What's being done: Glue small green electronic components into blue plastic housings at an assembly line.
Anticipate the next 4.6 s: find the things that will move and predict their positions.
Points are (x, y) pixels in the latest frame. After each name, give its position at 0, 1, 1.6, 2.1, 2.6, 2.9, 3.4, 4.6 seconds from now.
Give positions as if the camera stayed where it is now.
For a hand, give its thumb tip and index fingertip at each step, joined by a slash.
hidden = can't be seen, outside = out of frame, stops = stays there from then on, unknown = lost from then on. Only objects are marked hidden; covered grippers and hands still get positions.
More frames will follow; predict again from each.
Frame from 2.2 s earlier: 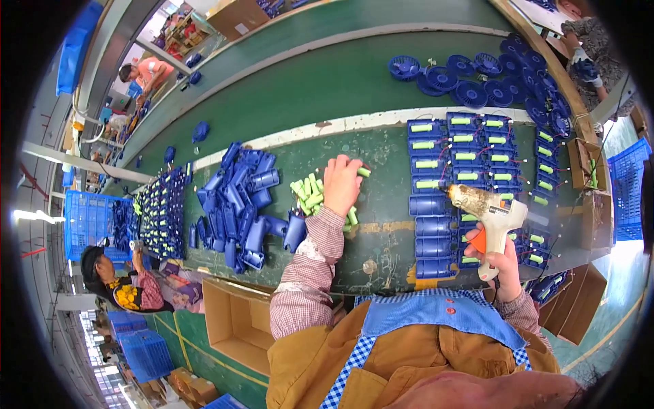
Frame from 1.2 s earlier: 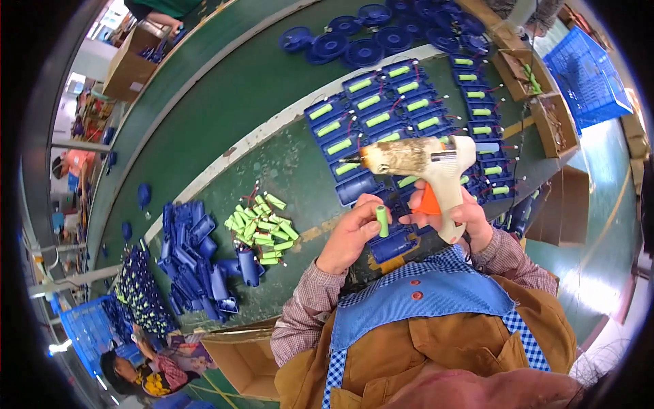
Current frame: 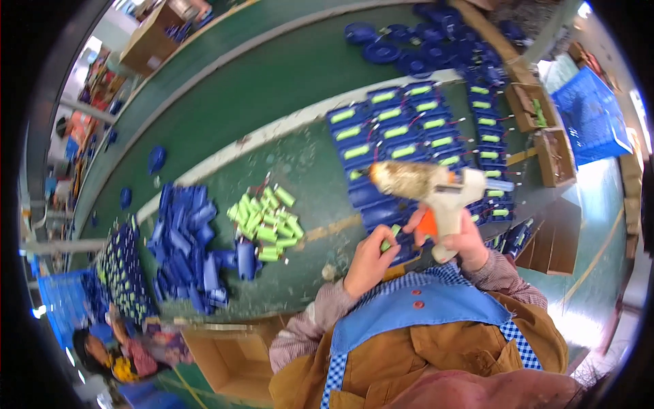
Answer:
white hot glue gun: (439, 191) (423, 199) (415, 204) (426, 209) stops
green battery with wire: (389, 237) (330, 219) (344, 197) (363, 197) stops
left hand: (394, 249)/(390, 242) (333, 225)/(334, 215) (346, 203)/(341, 198) (362, 201)/(355, 196) (360, 201)/(355, 195) (321, 219)/(312, 213) (291, 234)/(284, 232) (299, 236)/(293, 228)
right hand: (444, 243)/(417, 209) (431, 240)/(415, 213) (420, 245)/(411, 226) (429, 249)/(422, 235) (427, 250)/(425, 238) (433, 250)/(423, 235) (434, 253)/(419, 234) (435, 253)/(419, 231)

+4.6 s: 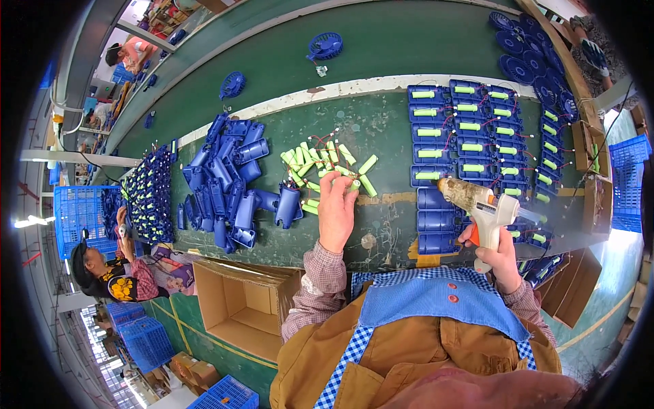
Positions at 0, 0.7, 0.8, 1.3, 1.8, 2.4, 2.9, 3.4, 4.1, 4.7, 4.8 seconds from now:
white hot glue gun: (484, 209) (479, 219) (477, 221) (482, 225) (487, 234) (486, 233) (486, 234) (491, 228) (487, 237) (476, 245) (481, 245)
green battery with wire: (352, 186) (366, 196) (380, 196) (424, 196) (435, 199) stops
green battery with wire: (368, 164) (368, 164) (368, 164) (368, 164) (368, 164) (368, 164) (369, 161) (363, 147) (376, 178) (404, 207) (416, 213)
left hand: (352, 195)/(349, 184) (368, 202)/(362, 192) (379, 203)/(375, 194) (417, 202)/(415, 194) (425, 202)/(426, 196) (412, 194)/(412, 187) (361, 168)/(361, 159) (359, 156)/(361, 145) (367, 177)/(365, 176) (401, 210)/(400, 204) (413, 215)/(410, 208)
right hand: (480, 254)/(471, 228) (473, 262)/(466, 242) (471, 264)/(465, 243) (472, 263)/(472, 249) (476, 272)/(475, 258) (474, 273)/(475, 262) (474, 275)/(471, 257) (479, 270)/(474, 251) (477, 276)/(474, 259) (468, 285)/(467, 269) (471, 286)/(471, 270)

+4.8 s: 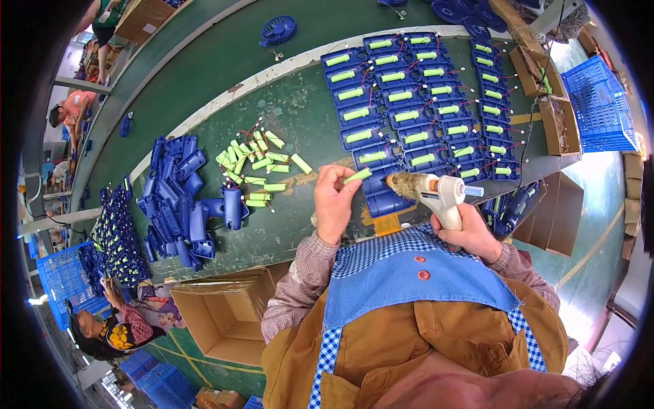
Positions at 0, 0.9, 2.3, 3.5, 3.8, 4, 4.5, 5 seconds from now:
white hot glue gun: (437, 192) (445, 200) (438, 222) (451, 228) (454, 231) (463, 231) (537, 222) (608, 170)
green battery with wire: (358, 177) (377, 180) stops
green battery with wire: (301, 164) (301, 164) (324, 187) (384, 201) stops
left hand: (357, 181)/(352, 175) (376, 185)/(371, 178) (319, 193)/(316, 190) (380, 203)/(376, 196) (380, 205)/(375, 197) (371, 199)/(366, 190) (341, 194)/(337, 187) (339, 192)/(336, 185)
right hand: (440, 237)/(435, 221) (442, 240)/(440, 220) (444, 253)/(438, 239) (446, 253)/(444, 237) (450, 257)/(446, 239) (456, 259)/(446, 238) (504, 251)/(487, 213) (587, 175)/(585, 156)

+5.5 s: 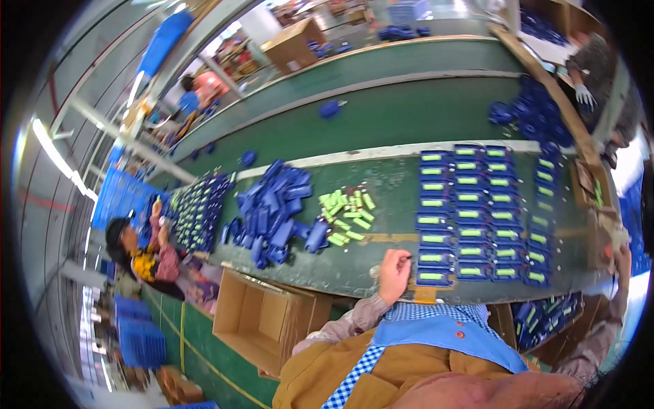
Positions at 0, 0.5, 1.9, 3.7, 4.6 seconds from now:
left hand: (408, 262)/(408, 256) (400, 264)/(400, 258) (404, 267)/(401, 257) (404, 264)/(402, 254) (389, 230)/(387, 220)
right hand: (616, 252)/(614, 246) (600, 252)/(604, 245) (487, 303)/(488, 305) (486, 300)/(488, 302) (524, 267)/(524, 257)

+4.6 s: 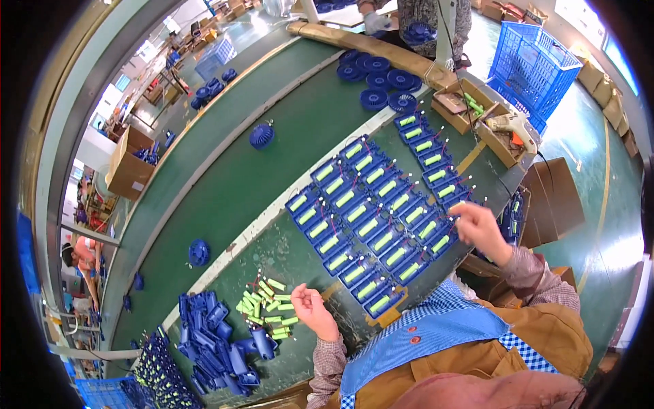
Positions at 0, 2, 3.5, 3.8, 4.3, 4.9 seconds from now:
left hand: (314, 293)/(306, 286) (323, 286)/(314, 279) (333, 281)/(322, 276) (331, 281)/(322, 274) (324, 288)/(315, 281) (324, 285)/(315, 279)
right hand: (458, 228)/(451, 220) (439, 281)/(442, 280) (447, 270)/(450, 271) (444, 274)/(447, 275) (439, 284)/(441, 283) (438, 280)/(442, 281)

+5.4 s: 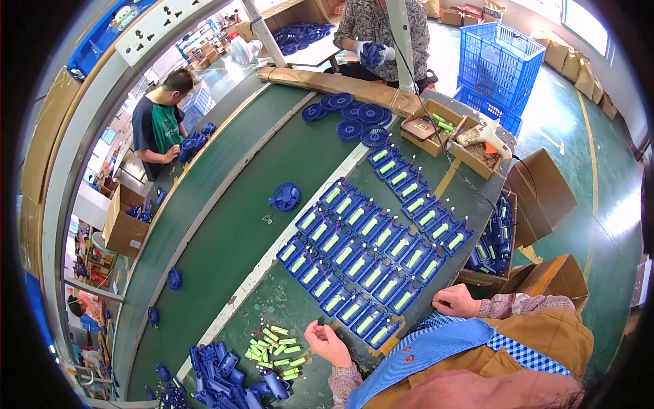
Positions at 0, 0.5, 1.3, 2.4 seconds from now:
right hand: (435, 304)/(437, 303) (434, 305)/(437, 304) (430, 305)/(433, 303) (467, 258)/(465, 241)

